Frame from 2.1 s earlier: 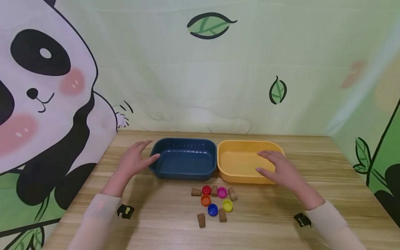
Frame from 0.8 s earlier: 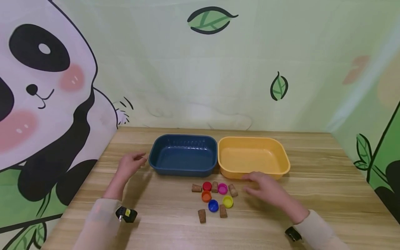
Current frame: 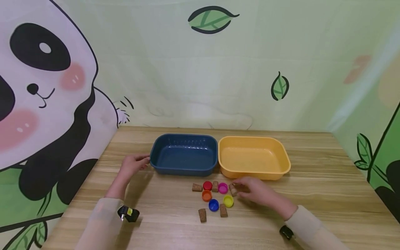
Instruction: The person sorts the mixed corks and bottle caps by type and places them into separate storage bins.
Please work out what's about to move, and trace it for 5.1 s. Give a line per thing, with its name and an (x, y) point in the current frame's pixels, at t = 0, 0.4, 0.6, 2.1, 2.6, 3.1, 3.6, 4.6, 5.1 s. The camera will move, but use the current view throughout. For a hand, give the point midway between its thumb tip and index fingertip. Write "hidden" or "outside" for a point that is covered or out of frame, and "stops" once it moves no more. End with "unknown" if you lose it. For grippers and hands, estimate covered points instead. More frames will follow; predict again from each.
brown cork: (233, 190) (234, 190) (233, 190) (236, 190) (238, 187) (241, 180) (242, 171) (243, 152) (243, 146)
right hand: (229, 183) (227, 183) (226, 182) (230, 184) (232, 181) (235, 176) (237, 168) (238, 149) (238, 144)

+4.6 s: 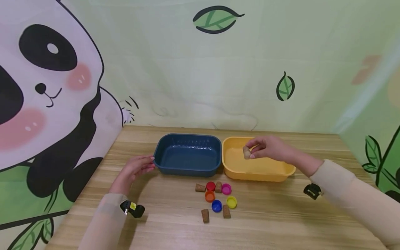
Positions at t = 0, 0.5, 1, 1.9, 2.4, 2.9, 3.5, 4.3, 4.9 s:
brown cork: (247, 153) (247, 147) (245, 143) (241, 146) (240, 148) (240, 151) (241, 155) stops
right hand: (242, 150) (242, 145) (239, 141) (236, 144) (235, 146) (235, 149) (235, 152) (236, 155) (238, 154)

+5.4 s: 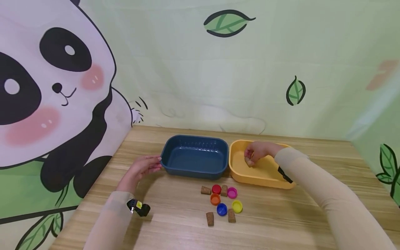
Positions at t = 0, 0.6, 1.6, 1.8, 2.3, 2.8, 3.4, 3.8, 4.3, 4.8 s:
right hand: (244, 158) (245, 154) (257, 149) (257, 151) (254, 160) (247, 176) (240, 192) (236, 197) (233, 199) (232, 200)

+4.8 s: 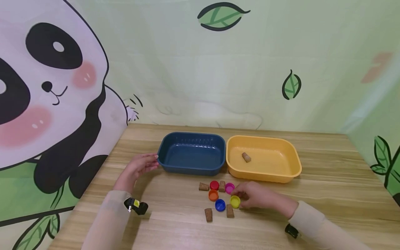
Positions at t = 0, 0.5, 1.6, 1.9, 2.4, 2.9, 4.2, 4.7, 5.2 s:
yellow bottle cap: (235, 201) (235, 201) (239, 194) (240, 190) (238, 181) (237, 166) (222, 141) (217, 136) (211, 131)
right hand: (230, 196) (229, 197) (233, 189) (234, 185) (232, 177) (231, 163) (218, 140) (214, 134) (208, 131)

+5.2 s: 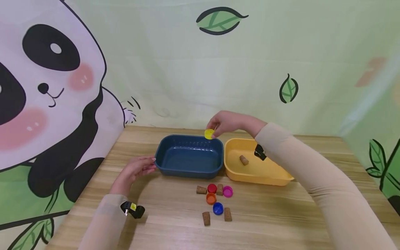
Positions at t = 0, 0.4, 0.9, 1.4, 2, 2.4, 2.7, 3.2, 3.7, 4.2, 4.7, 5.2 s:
yellow bottle cap: (209, 134) (203, 132) (196, 134) (193, 142) (190, 148) (190, 150) (190, 152) (190, 156) (190, 159) stops
right hand: (206, 134) (200, 131) (194, 132) (190, 140) (188, 146) (188, 147) (188, 150) (188, 152) (189, 156) stops

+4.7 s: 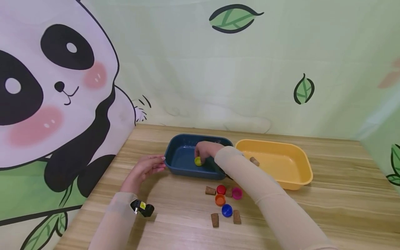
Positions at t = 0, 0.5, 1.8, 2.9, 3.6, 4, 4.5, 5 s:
right hand: (197, 157) (196, 156) (206, 148) (229, 149) (240, 164) (240, 181) (236, 200) (233, 207)

